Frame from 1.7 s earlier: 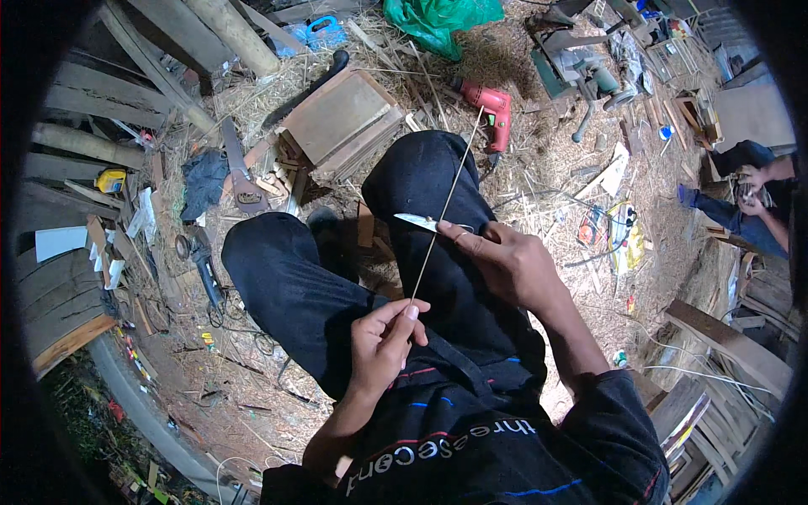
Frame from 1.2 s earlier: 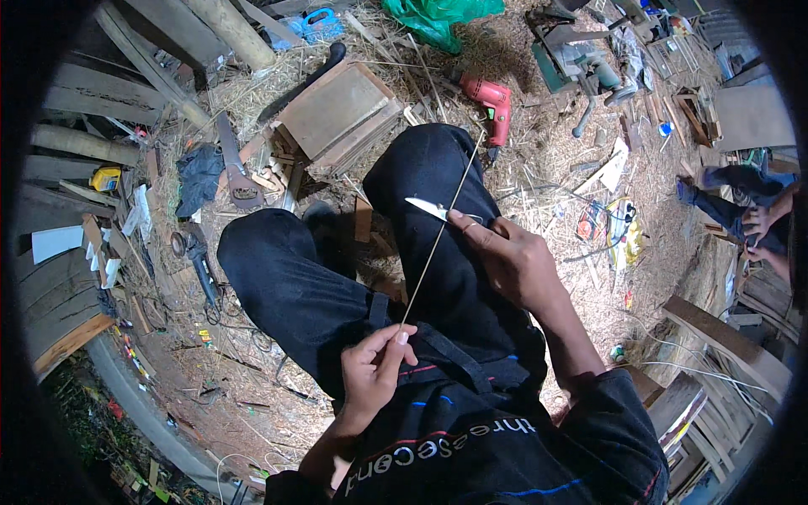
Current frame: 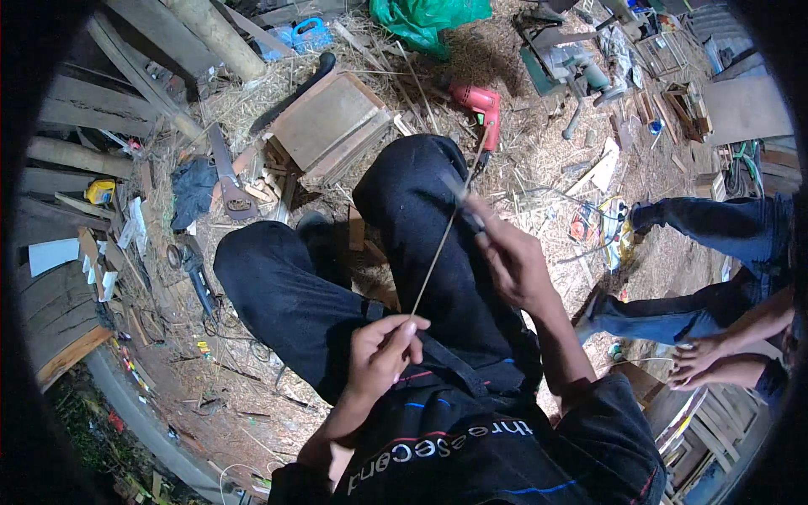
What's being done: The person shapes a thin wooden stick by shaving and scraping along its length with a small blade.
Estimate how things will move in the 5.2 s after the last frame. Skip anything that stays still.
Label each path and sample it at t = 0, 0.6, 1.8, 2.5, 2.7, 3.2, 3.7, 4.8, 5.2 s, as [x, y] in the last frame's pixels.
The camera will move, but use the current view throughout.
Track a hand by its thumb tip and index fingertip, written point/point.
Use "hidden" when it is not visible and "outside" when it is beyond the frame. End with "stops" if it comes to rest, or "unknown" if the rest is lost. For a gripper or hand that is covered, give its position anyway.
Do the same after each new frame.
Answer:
thin wooden stick: [442, 242] [444, 238] hidden [384, 191] [380, 91] outside [148, 35] [230, 58] [193, 89]
small knife: [467, 206] [445, 228] [447, 222] [535, 184] [531, 159] [456, 130] [478, 88] [567, 23] [557, 9]
left hand: [407, 325]/[421, 326] [419, 290]/[437, 297] unknown
right hand: [484, 242]/[473, 199] [481, 265]/[448, 231] [476, 259]/[453, 221] [513, 194]/[509, 188] [498, 177]/[492, 184] [411, 165]/[408, 163] [423, 119]/[418, 114] [526, 40]/[518, 35] [512, 23]/[497, 30]

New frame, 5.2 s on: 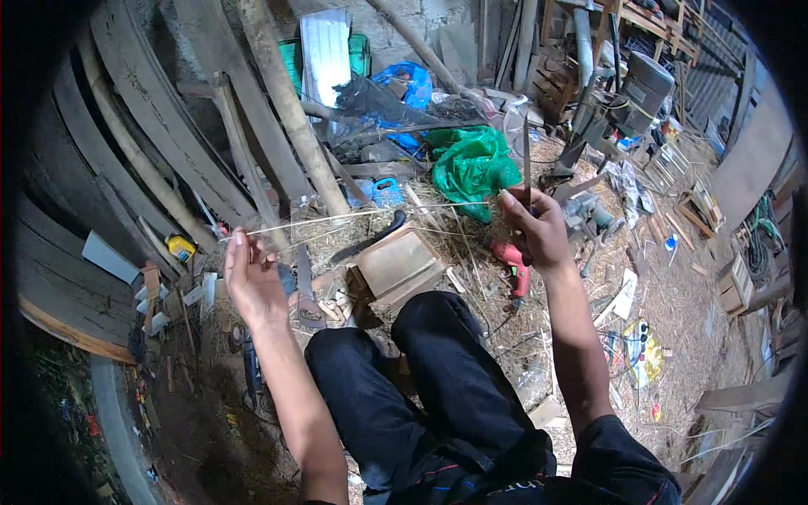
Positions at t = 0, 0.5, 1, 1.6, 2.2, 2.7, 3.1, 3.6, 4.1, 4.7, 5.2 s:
thin wooden stick: [357, 213] [347, 194] [370, 189] [371, 270] [373, 291] [378, 287] [381, 284] [388, 280] [384, 290] [374, 282] [359, 285]
small knife: [526, 184] [490, 177] [439, 172] [443, 179] [381, 226] [393, 219] [396, 226] [397, 225] [416, 197] [390, 225] [416, 191]
left hand: [236, 237]/[240, 227] [245, 233]/[249, 228] [310, 209]/[316, 209] [355, 204]/[356, 194] [373, 230]/[384, 212] [392, 225]/[403, 212] [388, 229]/[398, 214] [393, 234]/[402, 218] [400, 235]/[408, 219] [389, 232]/[397, 218] [381, 236]/[391, 219]
right hand: [504, 199]/[499, 203] [479, 178]/[464, 188] [427, 171]/[426, 180] [443, 185]/[439, 169] [416, 255]/[381, 219] [425, 247]/[394, 212] [430, 251]/[398, 219] [431, 251]/[400, 215] [442, 227]/[418, 192] [425, 244]/[392, 216] [435, 214]/[415, 185]

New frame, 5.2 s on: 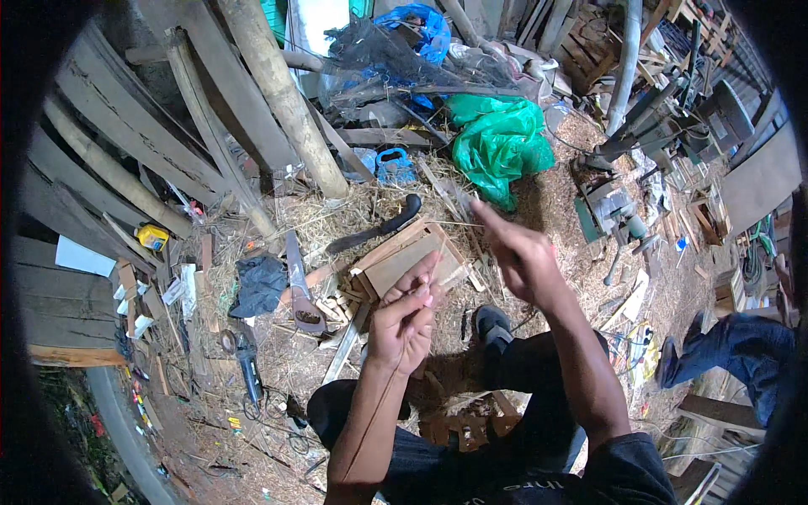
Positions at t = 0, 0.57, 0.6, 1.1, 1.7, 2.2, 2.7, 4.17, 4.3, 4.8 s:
thin wooden stick: [398, 361] [399, 359] [400, 359] [400, 355] [403, 364] [417, 360] stops
small knife: [472, 217] [430, 258] [435, 250] [440, 229] [452, 218] [486, 230] [417, 268] [444, 233] [467, 218] [441, 248]
left hand: [425, 292]/[434, 257] [422, 281]/[427, 250] [424, 281]/[428, 250] [418, 286]/[428, 252] [430, 298]/[437, 259] [437, 291]/[450, 259] [414, 283]/[428, 258] [420, 282]/[436, 251] stops
right hand: [494, 252]/[474, 213] [472, 280]/[440, 247] [477, 273]/[446, 240] [480, 269]/[452, 229] [477, 259]/[458, 217] [460, 231]/[458, 243] [458, 297]/[427, 260] [481, 276]/[452, 240] [490, 259]/[473, 213] [483, 272]/[455, 228]

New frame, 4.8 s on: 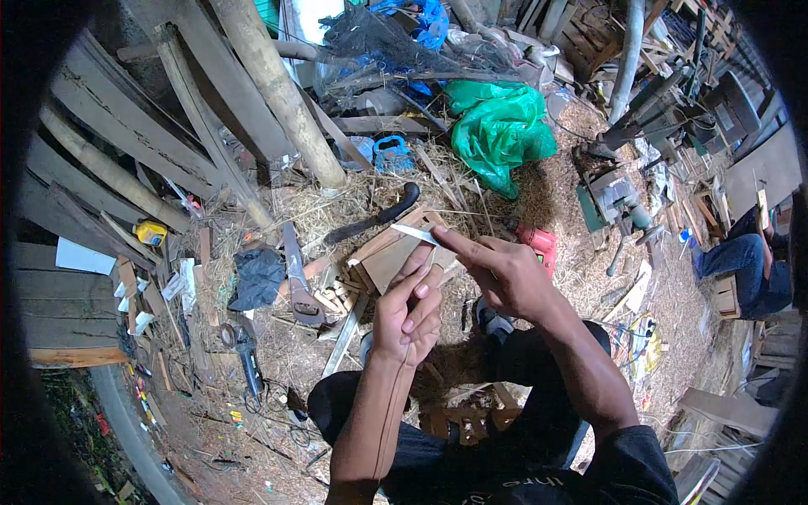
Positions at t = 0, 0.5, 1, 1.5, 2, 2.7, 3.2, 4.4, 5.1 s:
small knife: [434, 240] [423, 258] [443, 231] [443, 239] [471, 213] [429, 248] [432, 239] [445, 226] [458, 209]
right hand: [479, 264]/[447, 219] [465, 285]/[432, 249] [484, 265]/[457, 226] [476, 272]/[447, 236] [487, 249]/[466, 210] [479, 277]/[444, 239] [472, 270]/[441, 231] [471, 260]/[449, 222] [479, 249]/[459, 209]

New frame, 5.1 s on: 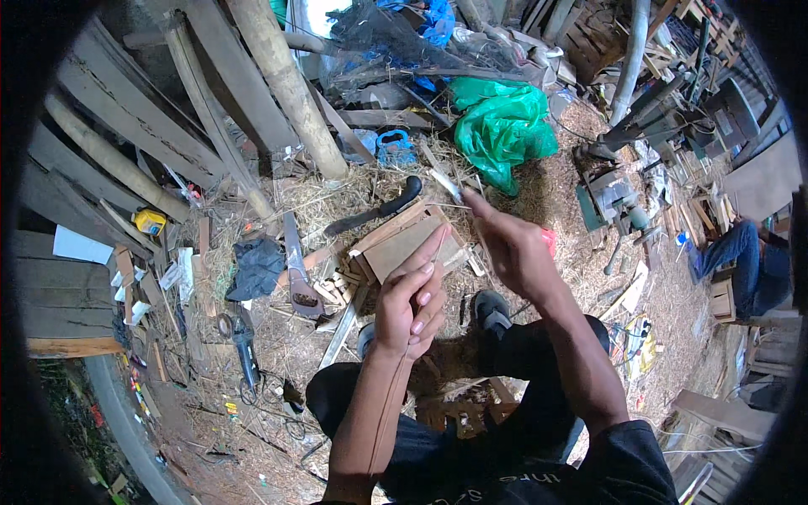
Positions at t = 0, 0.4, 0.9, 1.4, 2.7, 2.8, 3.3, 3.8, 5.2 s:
thin wooden stick: [407, 348] [400, 341] [405, 343] [438, 330] [378, 221] [361, 217] [403, 302] [495, 384] [503, 413]
small knife: [463, 199] [425, 248] [504, 210] [530, 181] [508, 278] [507, 279] [519, 285] [563, 319] [527, 380]
left hand: [423, 266]/[433, 230] [415, 258]/[427, 225] [420, 264]/[438, 225] [452, 289]/[470, 248] [407, 249]/[406, 239] [398, 252]/[396, 242] [364, 312]/[368, 304] [453, 426]/[461, 397] [515, 402]/[516, 398]
right hand: [483, 240]/[465, 200] [466, 273]/[438, 239] [479, 214]/[476, 201] [504, 185]/[501, 206] [484, 299]/[483, 301] [480, 305]/[480, 303] [487, 309]/[485, 311] [549, 349]/[548, 339] [545, 406]/[535, 382]

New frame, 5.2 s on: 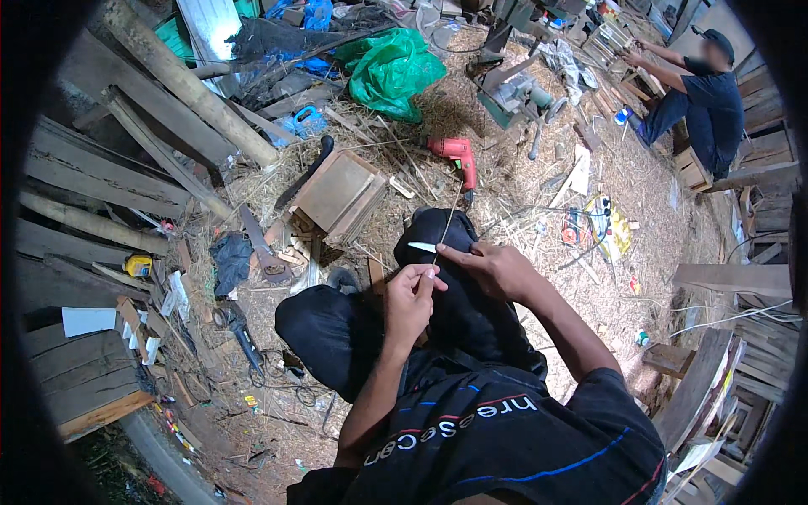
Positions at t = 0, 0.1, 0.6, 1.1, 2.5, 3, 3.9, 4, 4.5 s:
thin wooden stick: [427, 285] [427, 286] [429, 284] [428, 285] [431, 287] [426, 317] [428, 307] [424, 308] [430, 291]
small knife: [438, 249] [437, 252] [438, 248] [438, 249] [442, 243] [457, 224] [456, 231] [459, 233] [449, 242]
left hand: [431, 271]/[436, 270] [431, 269]/[435, 268] [431, 272]/[434, 270] [433, 271]/[435, 269] [432, 281]/[438, 280] [424, 312]/[431, 312] [424, 302]/[433, 304] [421, 304]/[429, 307] [431, 285]/[437, 285]
right hand: [475, 275]/[442, 246] [475, 276]/[441, 248] [475, 273]/[445, 246] [475, 274]/[443, 248] [479, 273]/[446, 242] [484, 263]/[460, 225] [488, 270]/[459, 235] [490, 270]/[460, 237] [484, 274]/[454, 244]

